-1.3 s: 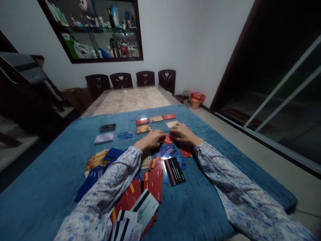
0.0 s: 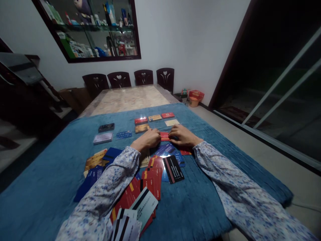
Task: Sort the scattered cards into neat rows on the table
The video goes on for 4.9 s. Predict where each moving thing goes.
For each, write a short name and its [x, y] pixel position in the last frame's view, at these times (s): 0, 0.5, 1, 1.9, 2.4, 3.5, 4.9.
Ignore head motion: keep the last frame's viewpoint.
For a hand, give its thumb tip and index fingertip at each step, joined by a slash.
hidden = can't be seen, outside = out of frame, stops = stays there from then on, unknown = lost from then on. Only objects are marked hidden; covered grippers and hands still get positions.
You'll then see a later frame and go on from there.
red cards with gold stripe: [165, 137] [165, 135] [166, 134] [165, 133] [166, 134] [164, 134] [142, 122]
left hand: [160, 139]/[158, 143] [159, 137]/[158, 140] [155, 136]/[163, 133] [157, 138]/[162, 131] [157, 139]/[161, 132] [156, 139]/[158, 136] [136, 127]/[138, 125]
right hand: [170, 140]/[169, 141] [170, 135]/[168, 137] [171, 132]/[167, 131] [171, 134]/[166, 128] [170, 138]/[166, 128] [168, 138]/[165, 131] [149, 125]/[148, 122]

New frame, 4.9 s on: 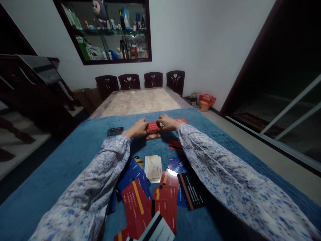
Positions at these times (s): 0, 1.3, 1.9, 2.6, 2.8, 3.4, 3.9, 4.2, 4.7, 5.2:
left hand: [146, 132]/[148, 130] [145, 130]/[146, 130] [145, 130]/[146, 130] [145, 130]/[146, 128] [143, 128]/[145, 126] [151, 134]/[154, 130] [162, 141]/[165, 136] [167, 145]/[170, 141] [171, 149]/[175, 146] [171, 149]/[175, 146]
right hand: [159, 130]/[158, 127] [157, 128]/[156, 125] [157, 128]/[156, 126] [157, 126]/[155, 122] [159, 125]/[156, 122] [169, 127]/[169, 129] [179, 135]/[178, 137] [182, 143]/[180, 140] [181, 151]/[182, 147] [182, 150]/[182, 147]

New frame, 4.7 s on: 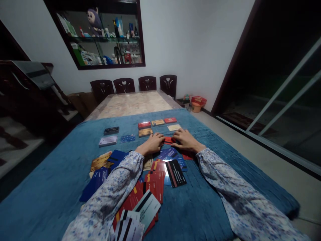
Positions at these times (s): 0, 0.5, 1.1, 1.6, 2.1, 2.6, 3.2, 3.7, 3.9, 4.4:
left hand: [162, 144]/[166, 142] [162, 144]/[166, 142] [160, 142]/[164, 141] [158, 139]/[164, 136] [158, 140]/[164, 135] [158, 141]/[163, 134] [161, 143]/[164, 134] [162, 143]/[164, 134] [162, 144]/[165, 135] [163, 144]/[163, 141]
right hand: [171, 145]/[172, 142] [171, 145]/[172, 143] [174, 140]/[172, 140] [174, 137]/[171, 135] [174, 139]/[170, 134] [174, 141]/[169, 133] [173, 142]/[170, 132] [172, 143]/[170, 133] [173, 143]/[171, 134] [172, 144]/[170, 136]

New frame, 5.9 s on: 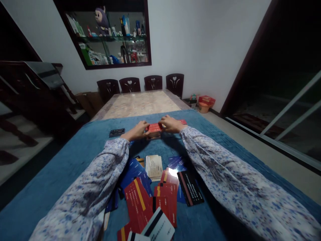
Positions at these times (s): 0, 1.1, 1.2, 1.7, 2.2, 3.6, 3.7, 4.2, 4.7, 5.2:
right hand: [162, 131]/[161, 128] [157, 129]/[156, 126] [157, 130]/[157, 127] [158, 130]/[155, 127] [157, 130]/[155, 127] [174, 128]/[174, 130] [176, 129]/[176, 131] [189, 137]/[189, 139] [192, 146]/[193, 147] [196, 149]/[196, 151]

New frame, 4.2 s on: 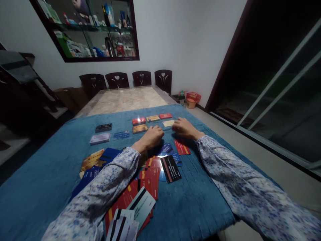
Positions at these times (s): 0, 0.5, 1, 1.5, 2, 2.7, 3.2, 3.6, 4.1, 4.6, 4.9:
red cards with printed text: [182, 147] [182, 147] [181, 147] [179, 140] [177, 139] [176, 137] [175, 134] [174, 133] stops
left hand: [161, 136]/[161, 140] [177, 147]/[175, 147] [182, 153]/[181, 150] [173, 141]/[173, 143] [175, 145]/[170, 142] [173, 140]/[170, 142] [168, 135]/[170, 138] [166, 134]/[169, 135] [164, 133]/[169, 129] [164, 136]/[169, 128] [164, 136]/[169, 128]
right hand: [173, 129]/[173, 131] [175, 137]/[176, 138] [179, 139]/[179, 141] [180, 135]/[179, 134] [180, 140]/[177, 134] [180, 139]/[178, 137] [181, 133]/[177, 133] [182, 131]/[177, 129] [180, 133]/[176, 128] stops

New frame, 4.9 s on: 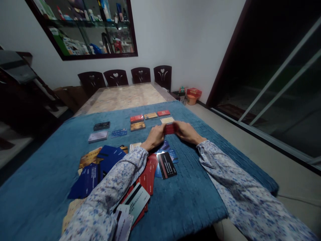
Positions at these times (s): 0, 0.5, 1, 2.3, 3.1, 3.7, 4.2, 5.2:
red cards with printed text: [170, 128] [169, 127] [168, 126] [145, 120] [137, 119] stops
left hand: [162, 133]/[166, 125] [163, 132]/[166, 122] [160, 131]/[164, 123] [141, 127]/[141, 123] [132, 123]/[133, 121] [131, 124]/[134, 123] [131, 125]/[134, 123] [128, 125]/[133, 120]
right hand: [176, 131]/[172, 124] [175, 131]/[172, 121] [173, 130]/[170, 121] [152, 123]/[149, 120] [144, 120]/[142, 119] [143, 121]/[141, 119] [144, 121]/[141, 119] [144, 120]/[141, 116]

